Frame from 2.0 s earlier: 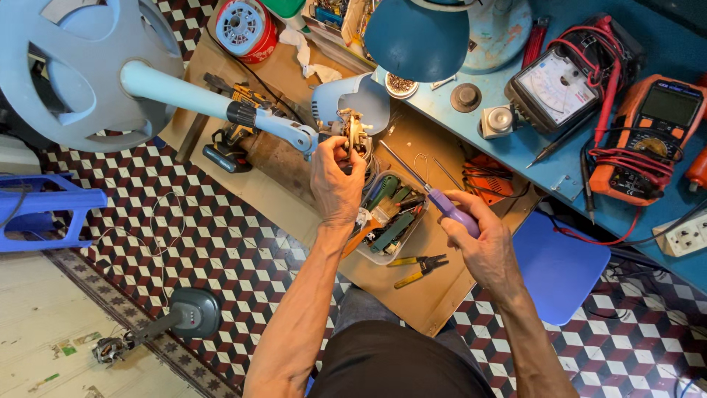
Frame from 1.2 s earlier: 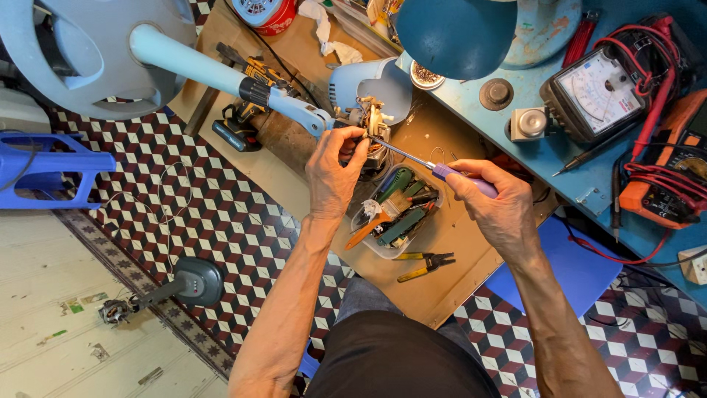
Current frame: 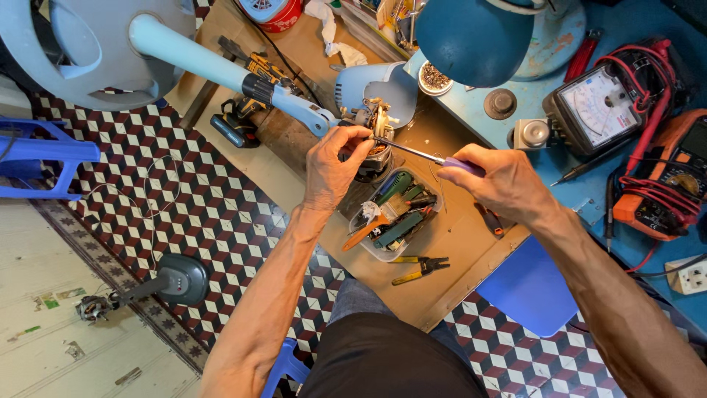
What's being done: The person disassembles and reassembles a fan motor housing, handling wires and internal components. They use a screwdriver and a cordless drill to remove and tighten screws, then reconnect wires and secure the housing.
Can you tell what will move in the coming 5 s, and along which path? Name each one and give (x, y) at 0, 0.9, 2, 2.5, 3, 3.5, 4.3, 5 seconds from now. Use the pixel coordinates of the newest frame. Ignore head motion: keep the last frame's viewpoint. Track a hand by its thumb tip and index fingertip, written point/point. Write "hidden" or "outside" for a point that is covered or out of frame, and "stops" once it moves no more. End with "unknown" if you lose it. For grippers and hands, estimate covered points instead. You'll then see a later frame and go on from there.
left hand: (372, 142)/(368, 131) (364, 87)/(379, 101) (356, 90)/(381, 102) (357, 91)/(382, 104) (355, 92)/(380, 106) (358, 91)/(383, 104) (352, 90)/(387, 107) (339, 95)/(363, 83)
right hand: (445, 171)/(449, 165) (454, 163)/(452, 182) (452, 156)/(456, 166) (442, 168)/(458, 158) (444, 173)/(461, 163) (457, 169)/(462, 166) (452, 179)/(468, 166) (462, 156)/(456, 172)

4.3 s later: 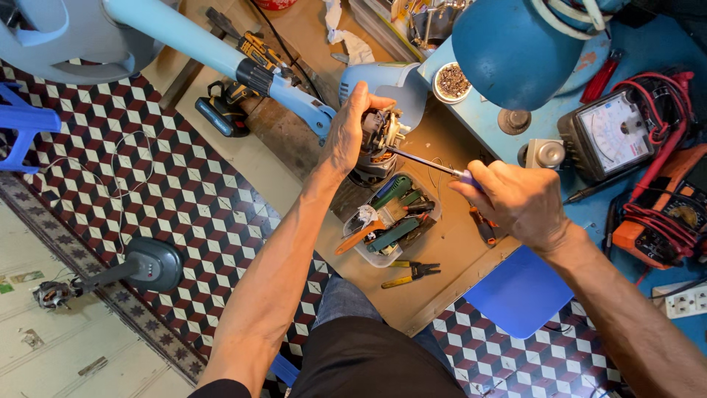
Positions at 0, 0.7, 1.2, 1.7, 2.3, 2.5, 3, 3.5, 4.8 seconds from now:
light blue pedestal fan with exposed motor: (176, 33) (168, 36) (165, 36) (164, 36) (168, 38) (166, 39) (167, 45) (163, 39) (152, 44)
left hand: (358, 87)/(390, 106) (345, 92)/(368, 79) (370, 163)/(361, 150) (373, 147)/(353, 116) (376, 149)/(357, 119) (375, 149)/(356, 120) (367, 138)/(362, 120) (361, 140)/(352, 115) (357, 145)/(343, 119)
right hand: (456, 190)/(472, 178) (469, 167)/(459, 182) (461, 180)/(455, 178) (456, 194)/(466, 175) (455, 188)/(474, 182) (455, 185)/(473, 172) (469, 177)/(459, 198) (534, 162)/(509, 164) (499, 176)/(486, 184)

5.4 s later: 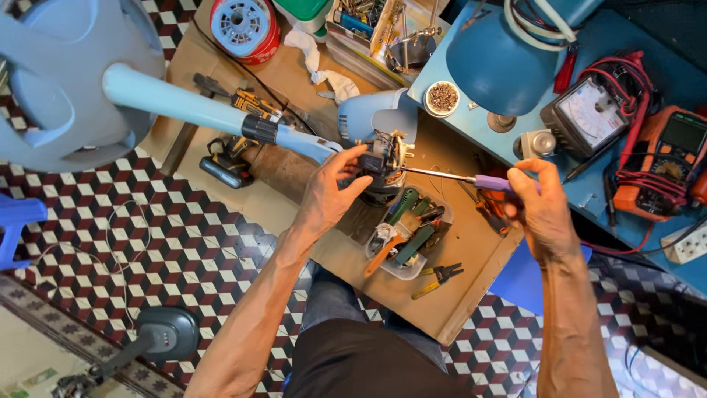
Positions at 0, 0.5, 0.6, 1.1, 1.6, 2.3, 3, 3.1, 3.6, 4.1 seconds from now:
purple-handled screwdriver: (475, 180) (481, 186) (477, 184) (467, 179) (474, 179) (463, 192) (450, 172) (449, 172) (476, 209) (450, 255)
light blue pedestal fan with exposed motor: (177, 104) (162, 94) (159, 96) (159, 100) (168, 89) (123, 67) (123, 65) (124, 67) (121, 79) (132, 96)
left hand: (367, 178)/(362, 146) (366, 174)/(370, 150) (369, 172)/(369, 152) (333, 159)/(345, 151) (316, 173)/(322, 159) (374, 177)/(377, 157) (375, 162)/(376, 153) (376, 163)/(375, 154) (368, 164)/(366, 156) (368, 172)/(368, 158)
right hand: (513, 173)/(514, 170) (519, 174)/(520, 178) (518, 180)/(525, 172) (514, 178)/(517, 164) (530, 183)/(526, 173) (509, 177)/(503, 180) (504, 165)/(491, 169) (503, 167)/(490, 165) (516, 246)/(520, 234) (477, 296)/(482, 288)

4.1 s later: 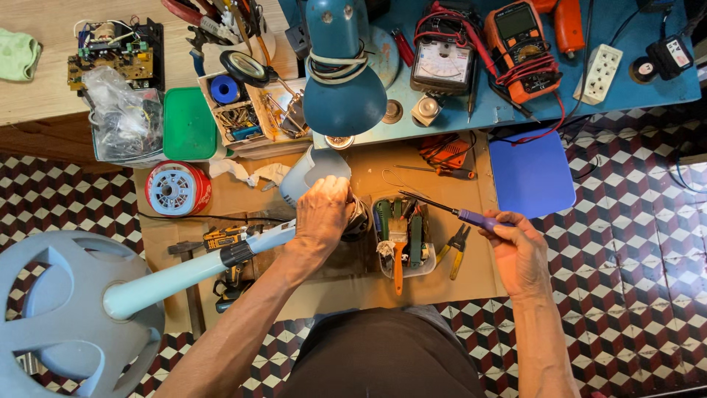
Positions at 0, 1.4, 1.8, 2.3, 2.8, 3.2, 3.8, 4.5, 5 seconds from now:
purple-handled screwdriver: (458, 213) (467, 232) (470, 188) (443, 164) (418, 151) (414, 147) (419, 160) (413, 171) (410, 169)
light blue pedestal fan with exposed motor: (165, 283) (176, 279) (172, 289) (202, 259) (210, 241) (216, 234) (219, 240) stops
left hand: (352, 204)/(343, 196) (380, 154)/(378, 143) (341, 212)/(311, 182) (357, 216)/(346, 178) (361, 215)/(350, 177) (367, 209)/(350, 177) (372, 229)/(350, 188) stops
right hand: (501, 227)/(502, 219) (506, 246)/(498, 246) (532, 195)/(515, 196) (480, 154)/(480, 149) (451, 129)/(447, 132) (444, 126)/(442, 129) (448, 135)/(445, 135) (443, 148)/(441, 149) (436, 151)/(429, 153)

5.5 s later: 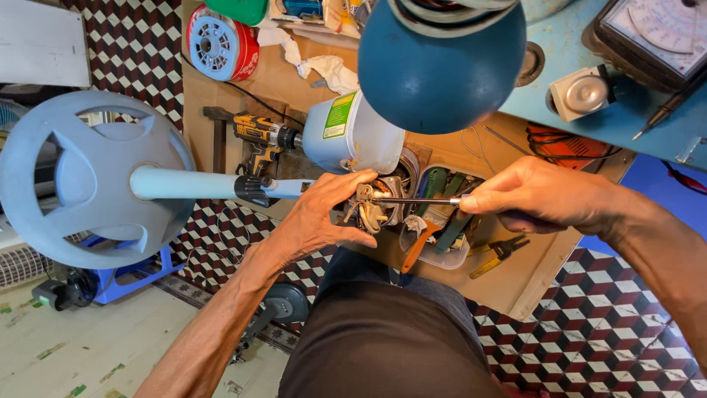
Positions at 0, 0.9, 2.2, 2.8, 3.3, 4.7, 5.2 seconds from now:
light blue pedestal fan with exposed motor: (184, 185) (186, 190) (183, 193) (186, 196) (183, 205) stops
left hand: (371, 247)/(372, 173) (368, 244)/(370, 171) (373, 243)/(373, 168) (372, 240)/(373, 165) (372, 235)/(375, 160) (371, 230)/(377, 157) (370, 224)/(376, 153)
right hand: (465, 202)/(476, 220) (464, 219)/(463, 191) (460, 188)/(464, 172) (472, 170)/(483, 200) (530, 144)/(510, 155) (519, 164)/(525, 156) (517, 185)/(520, 167)

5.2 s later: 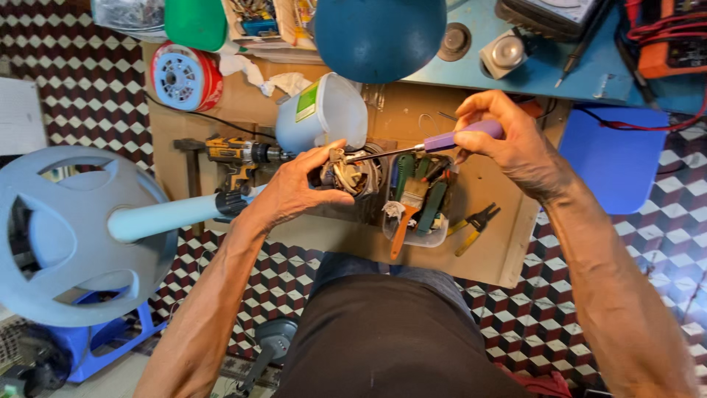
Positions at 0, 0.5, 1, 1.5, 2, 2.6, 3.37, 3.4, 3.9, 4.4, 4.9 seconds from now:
purple-handled screwdriver: (423, 146) (481, 178) (414, 205) stops
yellow and black cordless drill: (241, 160) (241, 160) (241, 160) (230, 168) (236, 180) (264, 339) (463, 328) (476, 311) (535, 176) (516, 149) (506, 142)
light blue pedestal fan with exposed motor: (166, 217) (152, 222) (150, 215) (172, 213) (183, 208) (153, 212) (125, 215) (121, 219) (158, 201) (174, 191) (170, 195)
left hand: (351, 203)/(343, 139) (348, 195)/(335, 133) (358, 193)/(346, 137) (372, 205)/(359, 145) (386, 208)/(377, 144) (357, 181)/(349, 132) (339, 183)/(331, 133) (337, 185)/(329, 134) (351, 191)/(337, 135) (355, 194)/(338, 137) (355, 196)/(338, 140)
right hand: (469, 139)/(469, 125) (490, 189)/(490, 180) (427, 223)/(431, 227) (260, 222)/(271, 215) (243, 229)/(254, 219) (294, 367)/(315, 343) (451, 310)/(477, 275) (460, 299)/(482, 263) (514, 199)/(512, 182) (498, 183)/(480, 181) (491, 175)/(475, 170)

